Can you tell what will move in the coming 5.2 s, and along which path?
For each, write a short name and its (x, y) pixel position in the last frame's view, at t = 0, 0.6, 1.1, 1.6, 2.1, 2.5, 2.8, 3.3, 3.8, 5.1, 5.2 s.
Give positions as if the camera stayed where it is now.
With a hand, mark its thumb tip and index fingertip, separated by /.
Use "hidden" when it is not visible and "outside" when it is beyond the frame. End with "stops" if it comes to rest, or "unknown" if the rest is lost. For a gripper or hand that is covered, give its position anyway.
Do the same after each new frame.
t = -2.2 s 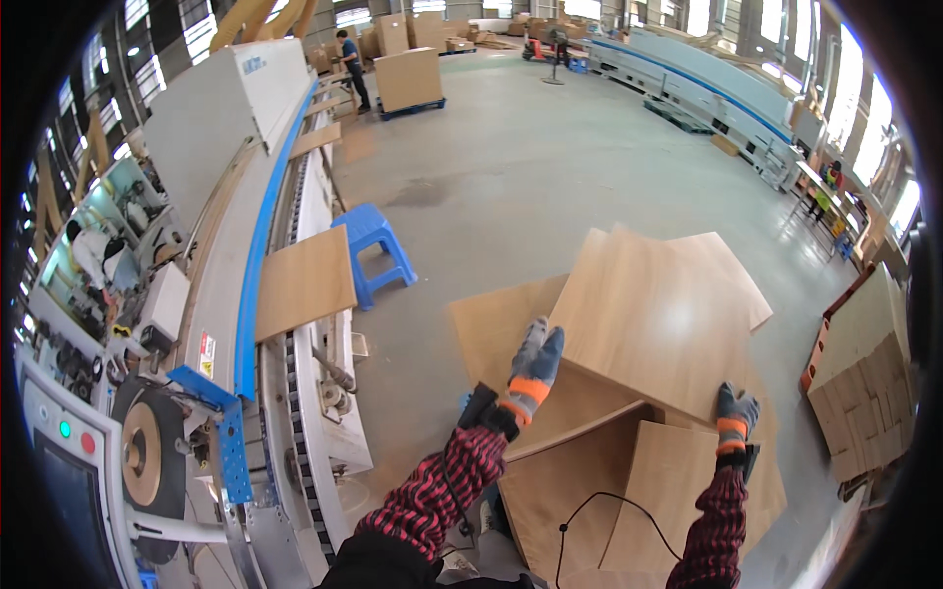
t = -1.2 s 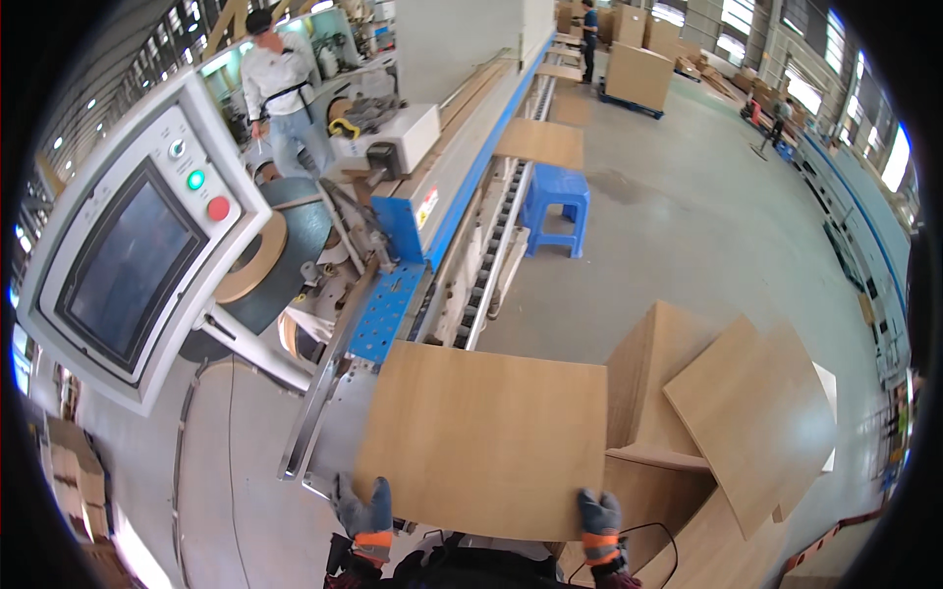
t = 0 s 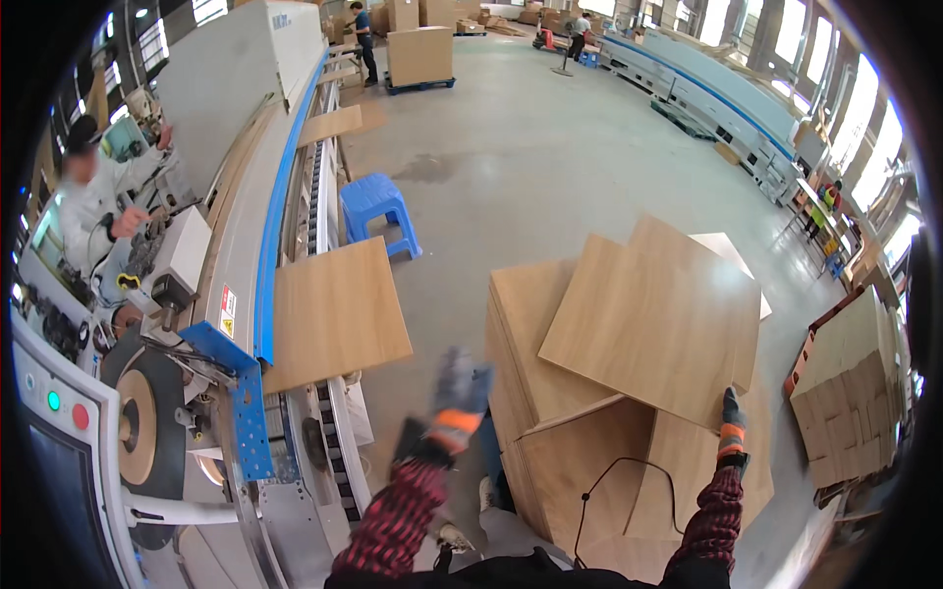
light wood panel: (678, 324) (505, 425) (308, 504) (296, 465) (360, 361) (321, 91) stops
light wood panel: (586, 312) (586, 312) (586, 312) (586, 312) (586, 312) (679, 299) (675, 304) (562, 349) (561, 406) (332, 383) (335, 365)
left hand: (489, 373)/(467, 352) (417, 489)/(412, 482) (379, 552)/(340, 542) (349, 507)/(319, 497) (315, 420)/(288, 412) (548, 330)/(529, 305) (617, 299)/(590, 284) (468, 389)/(436, 382) (465, 483)/(464, 486) (316, 445)/(284, 436) (311, 431)/(286, 427)
right hand: (726, 390)/(728, 398) (633, 450)/(625, 464) (464, 493)/(467, 493) (439, 460)/(441, 464) (548, 366)/(558, 357) (745, 355)/(752, 369) (733, 361)/(727, 380) (649, 390)/(649, 391) (676, 415)/(678, 425) (414, 426)/(432, 410) (449, 462)/(464, 430)

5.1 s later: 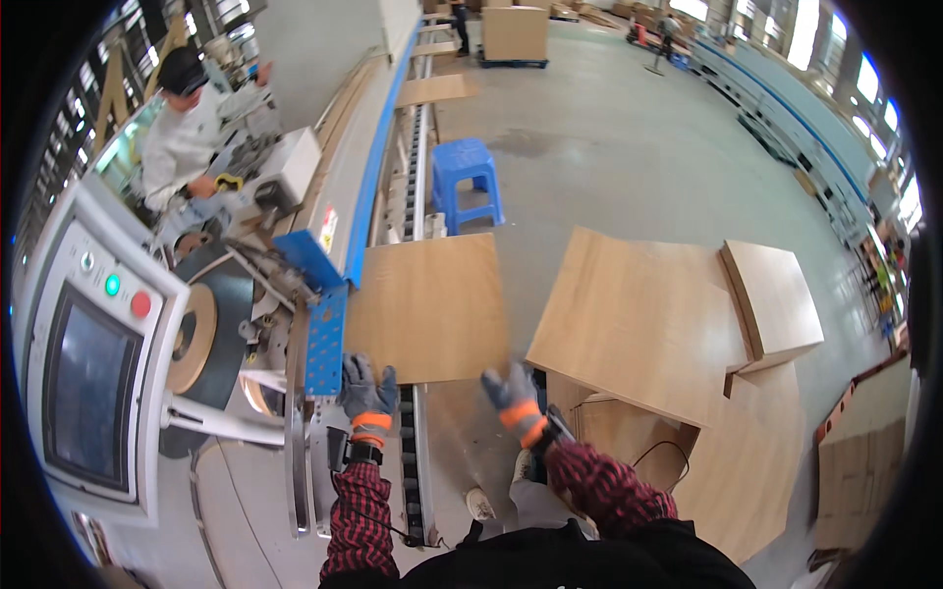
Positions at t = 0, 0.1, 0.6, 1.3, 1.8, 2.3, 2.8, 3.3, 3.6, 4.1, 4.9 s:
light wood panel: (427, 309) (429, 294) (434, 77) stops
light wood panel: (634, 324) (634, 324) (642, 323) (550, 391) (415, 426) (422, 352) (475, 93) stops
light wood panel: hidden hidden hidden (657, 315) (657, 315) (657, 315) (644, 330) (608, 364) (486, 430) (397, 411) (453, 319)
left hand: (390, 372)/(358, 358) (389, 357)/(364, 349) (568, 359)/(531, 346) (440, 466)/(443, 461) (420, 499)/(390, 484) (407, 415)/(386, 400) (454, 355)/(440, 343) (506, 412)/(506, 418) (400, 501)/(386, 501) (430, 487)/(399, 465) (406, 387)/(385, 366)
right hand: (494, 369)/(513, 359) (525, 408)/(544, 380) (715, 394)/(710, 410) (668, 438)/(667, 445) (528, 460)/(529, 467) (509, 384)/(508, 391) (700, 396)/(711, 391) (691, 413)/(692, 419) (607, 441)/(603, 443) (513, 442)/(515, 447) (495, 355)/(503, 366)

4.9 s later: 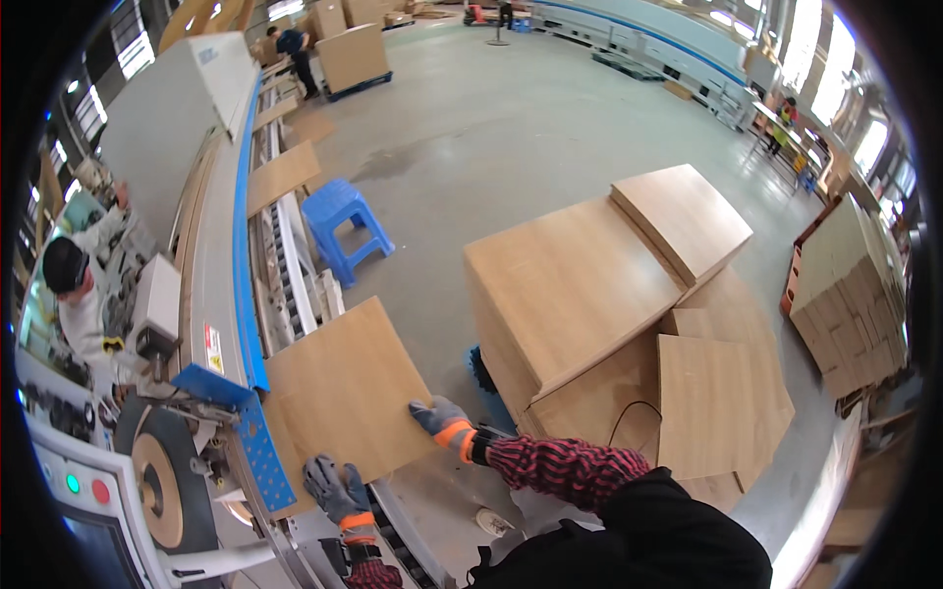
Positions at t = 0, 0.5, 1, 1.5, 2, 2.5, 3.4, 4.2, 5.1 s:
light wood panel: (346, 401) (242, 138) stops
light wood panel: (572, 287) (558, 287) (562, 296) (556, 331) (453, 489) (369, 479) (270, 179) stops
light wood panel: hidden hidden hidden hidden (571, 308) (571, 308) (560, 314) (441, 487) (351, 466)
left hand: (349, 470)/(321, 459) (422, 391)/(392, 373) (470, 251)/(469, 260) (495, 377)/(490, 375) (380, 567)/(365, 573) (397, 532)/(366, 527) (495, 433)/(474, 419) (394, 564)/(382, 566) (373, 516)/(356, 512)
right hand: (413, 406)/(427, 409) (644, 254)/(659, 252) (649, 267)/(662, 261) (642, 292)/(658, 287) (563, 448)/(574, 459) (450, 454)/(461, 461) (643, 281)/(664, 272) (563, 439)/(582, 450) (455, 439)/(462, 444)

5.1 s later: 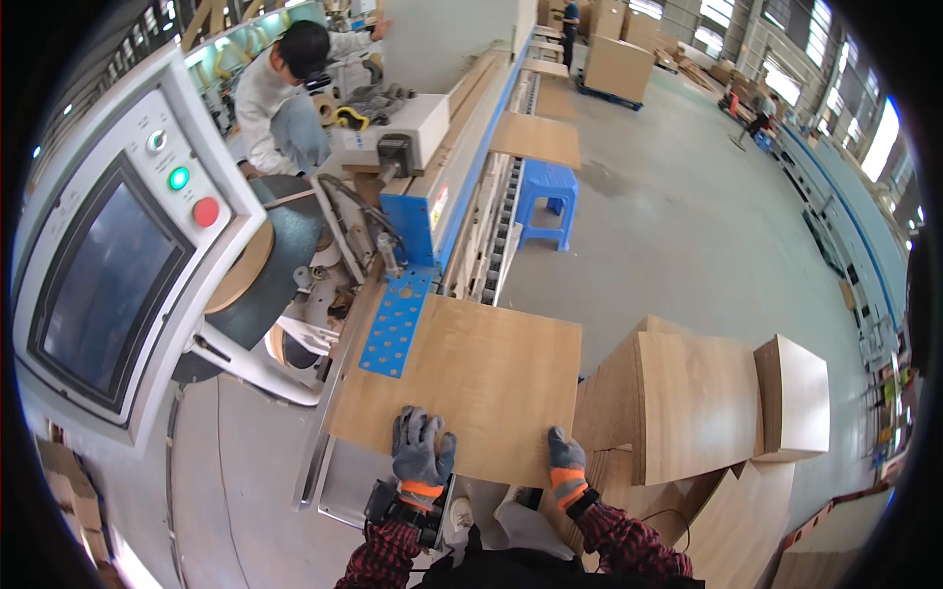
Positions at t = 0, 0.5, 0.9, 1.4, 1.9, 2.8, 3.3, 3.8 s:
light wood panel: (464, 386) (498, 316) (582, 110) stops
light wood panel: (698, 403) (698, 403) (690, 403) (655, 399) (487, 464) (508, 353) (582, 105) (582, 105)
light wood panel: hidden hidden hidden (714, 399) (714, 399) (714, 399) (676, 404) (665, 399)
left hand: (450, 438)/(436, 424) (451, 352)/(439, 339) (612, 438)/(602, 443) (562, 415)/(554, 415) (422, 494)/(391, 478) (464, 407)/(443, 383) (538, 389)/(535, 371) (588, 409)/(577, 413)
right hand: (554, 429)/(549, 438) (601, 374)/(609, 368) (749, 423)/(763, 432) (703, 439)/(707, 454) (571, 489)/(569, 500) (553, 405)/(546, 418) (742, 421)/(757, 428) (714, 435)/(717, 440)

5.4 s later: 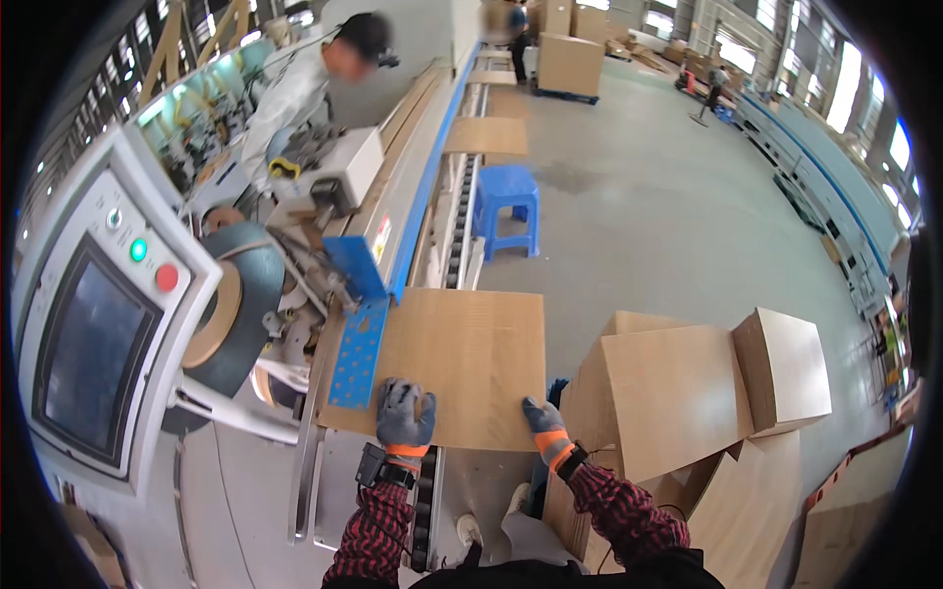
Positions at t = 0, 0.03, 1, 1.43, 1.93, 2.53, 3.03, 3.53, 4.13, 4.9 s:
light wood panel: (442, 365) (443, 360) (500, 114) stops
light wood panel: (673, 398) (673, 398) (617, 402) (495, 478) (413, 462) (439, 380) (465, 304) (508, 98) stops
light wood panel: hidden hidden (664, 395) (664, 395) (664, 395) (664, 395) (660, 397) (634, 394) (444, 475) (431, 401)
left hand: (425, 399)/(416, 397) (428, 389)/(419, 389) (561, 420)/(554, 422) (381, 518)/(377, 509) (415, 508)/(395, 495) (420, 423)/(402, 410) (455, 368)/(436, 353) (565, 418)/(556, 421) (373, 525)/(336, 512) (398, 454)/(378, 439)
right hand: (524, 404)/(524, 408) (524, 398)/(526, 402) (702, 421)/(710, 433) (583, 489)/(588, 496) (524, 472)/(519, 485) (525, 396)/(522, 408) (695, 379)/(715, 381) (701, 412)/(712, 423) (540, 496)/(540, 502) (512, 422)/(516, 436)

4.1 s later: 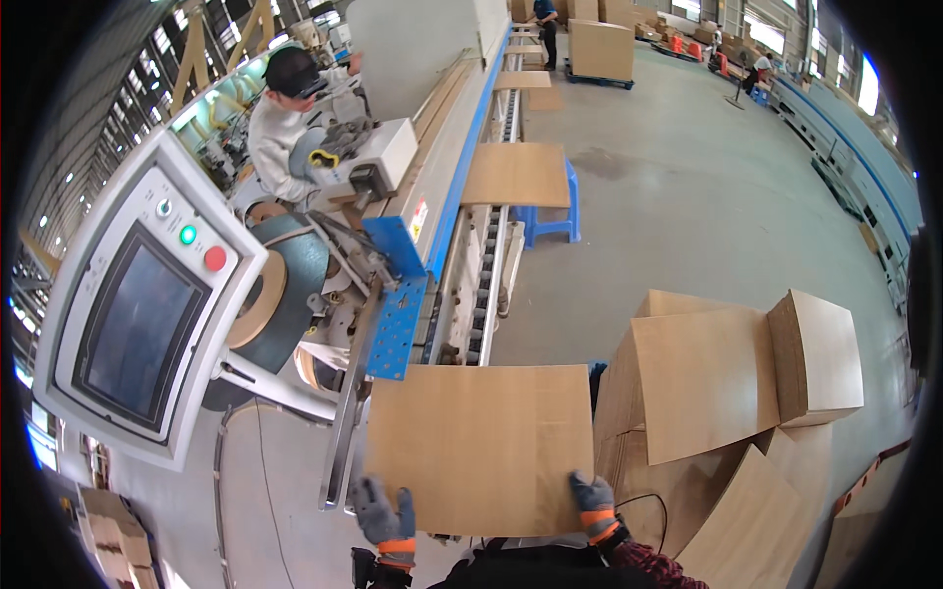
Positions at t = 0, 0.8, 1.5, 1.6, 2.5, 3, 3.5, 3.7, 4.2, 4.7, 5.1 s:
light wood panel: (480, 446) (475, 376) (533, 123) stops
light wood panel: (703, 380) (703, 380) (689, 376) (692, 376) (482, 446) (485, 379) (542, 333) (545, 304) (757, 218) stops
left hand: (406, 491)/(371, 478) (437, 423)/(419, 408) (549, 405)/(550, 401) (616, 432)/(617, 429) (471, 504)/(447, 484) (462, 435)/(447, 420) (467, 381)/(450, 368) (460, 338)/(445, 329) (775, 302)/(762, 292) (786, 306)/(772, 311) (759, 322)/(752, 327)
right hand: (574, 473)/(574, 481) (551, 396)/(555, 412) (753, 378)/(771, 386) (753, 380)/(772, 389) (574, 463)/(570, 466) (552, 414)/(555, 427) (547, 362)/(549, 375) (658, 337)/(659, 336) (817, 414)/(810, 412) (818, 419)/(814, 415) (802, 439)/(801, 438)

